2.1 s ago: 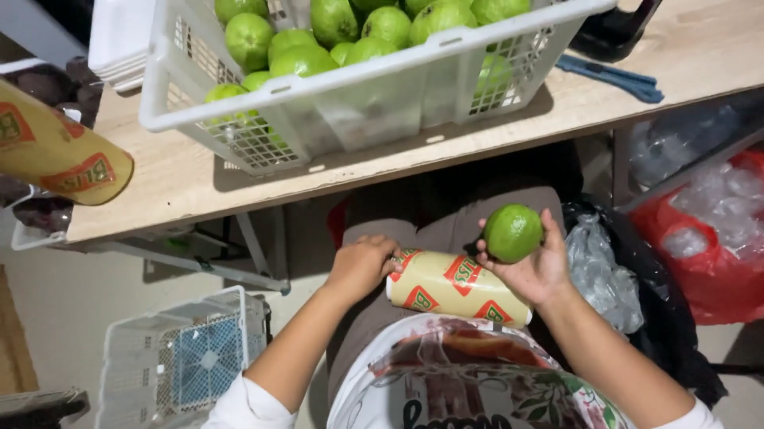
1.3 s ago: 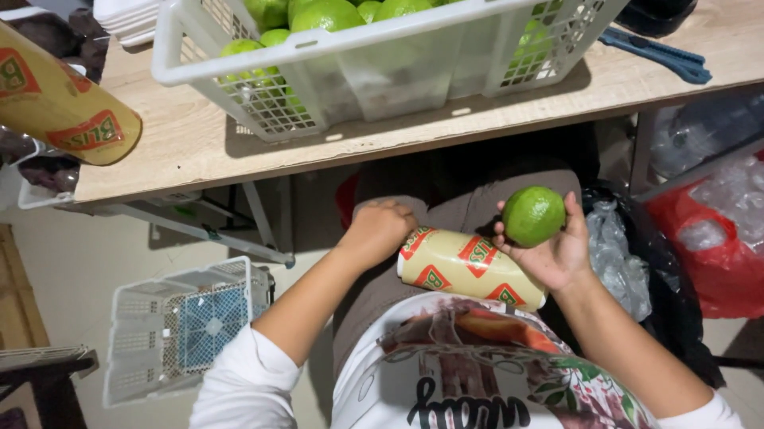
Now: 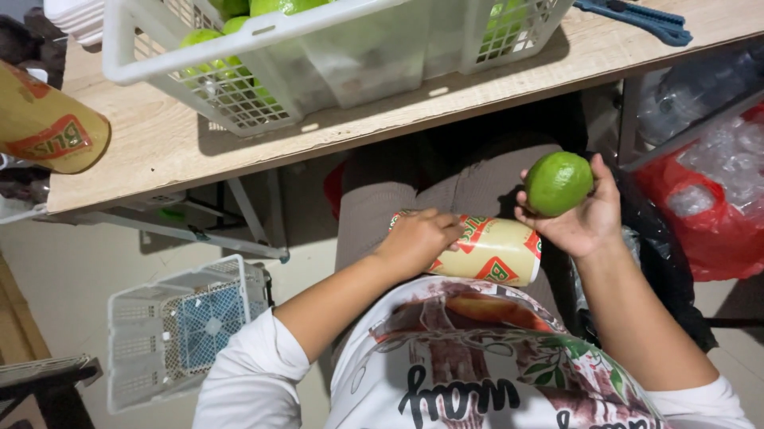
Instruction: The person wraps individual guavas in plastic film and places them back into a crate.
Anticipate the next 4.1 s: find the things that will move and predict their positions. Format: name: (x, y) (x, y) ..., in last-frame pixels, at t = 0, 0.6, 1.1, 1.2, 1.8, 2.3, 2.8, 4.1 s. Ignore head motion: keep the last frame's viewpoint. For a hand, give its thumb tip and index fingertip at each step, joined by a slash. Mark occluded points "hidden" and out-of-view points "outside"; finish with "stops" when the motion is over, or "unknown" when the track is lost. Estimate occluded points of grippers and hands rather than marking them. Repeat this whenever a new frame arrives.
left hand: (455, 246)/(459, 233) (500, 252)/(495, 225) (489, 222)/(490, 222) (490, 219)/(490, 220) (474, 227)/(475, 224) (480, 222)/(474, 231) (476, 222)/(467, 220) (468, 213)/(464, 214)

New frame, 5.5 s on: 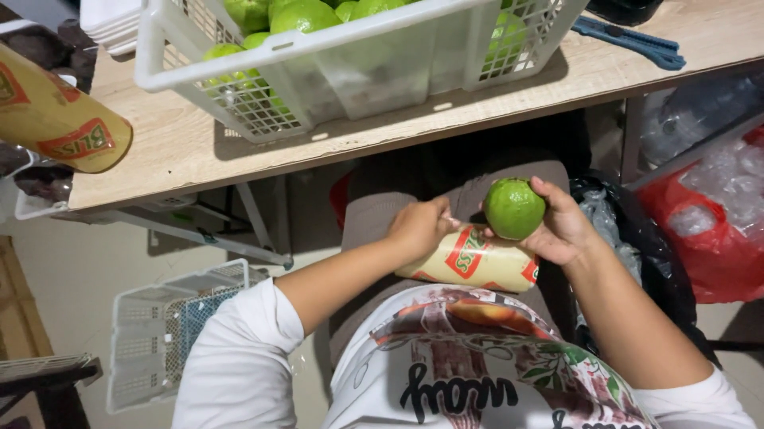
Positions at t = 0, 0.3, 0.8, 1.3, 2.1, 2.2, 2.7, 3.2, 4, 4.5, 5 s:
green guava: (514, 209) (517, 215) (473, 274) (463, 250) (471, 232) (470, 231) (470, 230) (472, 232) (469, 230) (460, 256) (474, 225)
left hand: (456, 225)/(444, 222) (478, 254)/(483, 248) (475, 214)/(487, 214) (476, 201)/(485, 200) (473, 212)/(481, 207) (473, 231)/(479, 217) (471, 248)/(481, 218) (473, 251)/(486, 225) (469, 255)/(476, 228) (419, 193)/(424, 176) (470, 252)/(478, 199)
right hand: (530, 178)/(495, 182) (539, 193)/(504, 181) (460, 310)/(462, 248) (455, 275)/(457, 236) (459, 250)/(496, 214) (459, 250)/(506, 223) (507, 207)/(491, 190) (530, 216)/(532, 218) (490, 193)/(485, 174) (467, 289)/(442, 232) (473, 250)/(462, 218)

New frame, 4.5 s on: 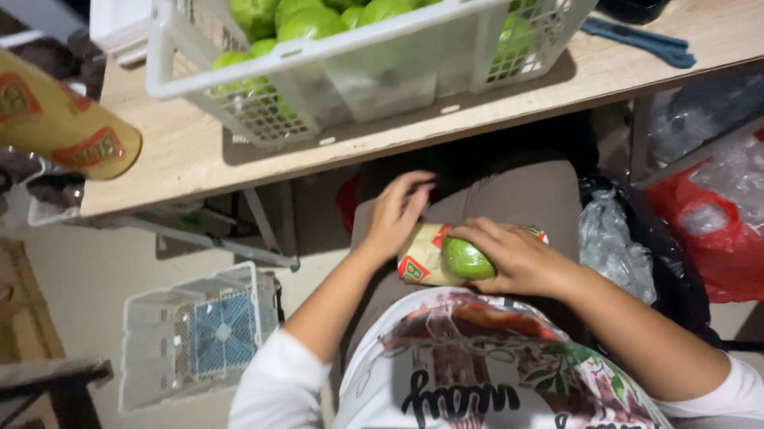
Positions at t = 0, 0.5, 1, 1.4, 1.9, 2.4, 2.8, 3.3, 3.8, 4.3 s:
green guava: (468, 256) (482, 224) (483, 231) (510, 235) (495, 223) (491, 217) (460, 203) (472, 221) (469, 216) (455, 204)
blue utility knife: (637, 40) (637, 40) (637, 40) (637, 40) (637, 40) (637, 40) (637, 40) (637, 40) (644, 36) (753, 68)
left hand: (426, 193)/(431, 176) (478, 252)/(486, 198) (478, 271)/(465, 181) (480, 267)/(489, 228) (498, 259)/(501, 214) (495, 247)/(485, 210) (470, 233)/(450, 196) (475, 245)/(468, 195) (475, 229)/(471, 206) (457, 201)/(462, 195)
right hand: (475, 289)/(450, 232) (481, 250)/(470, 218) (489, 263)/(477, 203) (500, 266)/(518, 208) (501, 245)/(489, 223) (500, 237)/(481, 231) (469, 193)/(455, 197) (480, 248)/(466, 198) (637, 56)/(636, 29) outside/(754, 150)

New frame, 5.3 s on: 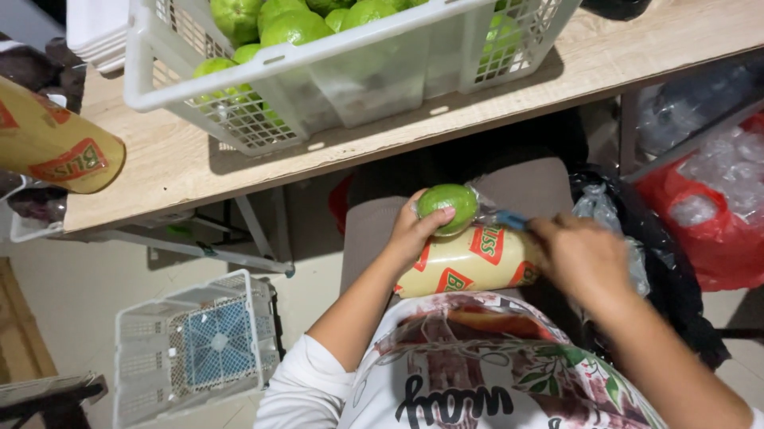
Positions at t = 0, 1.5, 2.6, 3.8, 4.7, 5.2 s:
green guava: (446, 210) (467, 206) (447, 178) (462, 178) (485, 160) (430, 174)
blue utility knife: (525, 226) (487, 251) (553, 236) (597, 36) stops
left hand: (451, 213)/(447, 196) (479, 225)/(464, 185) (434, 169)/(442, 166) (481, 197)/(452, 161) (452, 175)/(417, 153) (418, 160)/(437, 173)
right hand: (519, 250)/(534, 227) (477, 237)/(478, 251) (576, 230)/(553, 231) (491, 164)/(492, 169) (481, 172)/(505, 148) (473, 180)/(488, 141)

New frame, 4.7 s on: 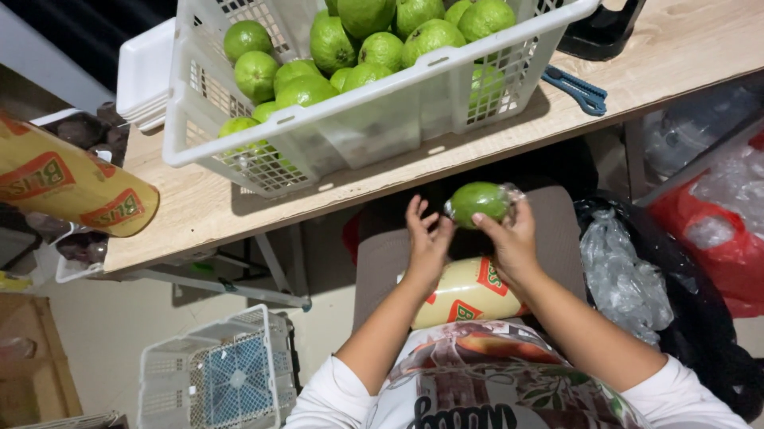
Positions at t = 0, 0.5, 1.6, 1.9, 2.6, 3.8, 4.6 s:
green guava: (479, 204) (428, 218) (430, 215) (428, 215) (428, 215) (428, 217) (421, 220)
left hand: (448, 220)/(416, 199) (416, 206)/(436, 216) (436, 205)/(426, 205) (423, 203)/(424, 209) (422, 204)/(424, 213) (423, 214)/(421, 212) (404, 216)/(420, 212)
right hand: (475, 215)/(498, 191) (467, 224)/(479, 187) (473, 210)/(475, 213) (466, 222)/(470, 208) (486, 209)/(487, 204) (497, 204)/(504, 202) (502, 196)/(501, 197)

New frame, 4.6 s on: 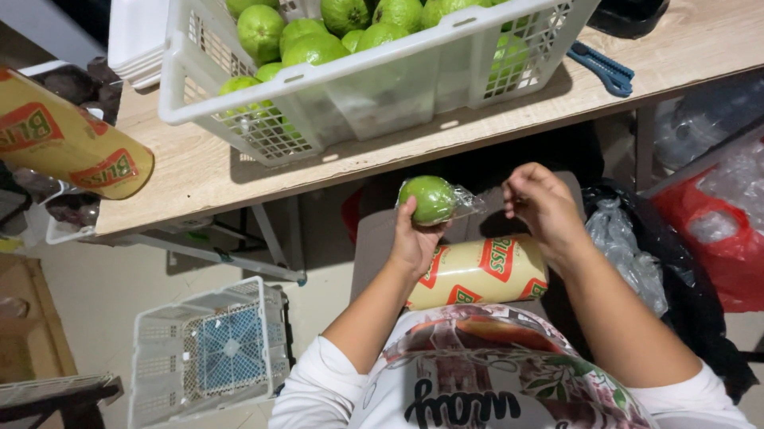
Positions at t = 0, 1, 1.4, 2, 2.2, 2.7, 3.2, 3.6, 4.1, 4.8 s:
green guava: (426, 200) (436, 200) (436, 202) (434, 200) (433, 200) (440, 201) (465, 264) (468, 268) (452, 223) (444, 208)
left hand: (409, 195)/(426, 192) (421, 190)/(437, 192) (417, 188)/(442, 194) (415, 190)/(436, 194) (412, 190)/(433, 193) (424, 190)/(447, 194) (433, 217)/(480, 213) (465, 223)/(487, 237) (429, 194)/(441, 194) (409, 188)/(409, 198)
right hand: (514, 179)/(513, 180) (511, 194)/(516, 176) (473, 211)/(475, 207) (492, 204)/(500, 203) (490, 208)/(493, 215) (458, 203)/(455, 189) (454, 228)/(462, 233) (462, 217)/(456, 214) (448, 246)/(460, 179) (477, 220)/(462, 172)

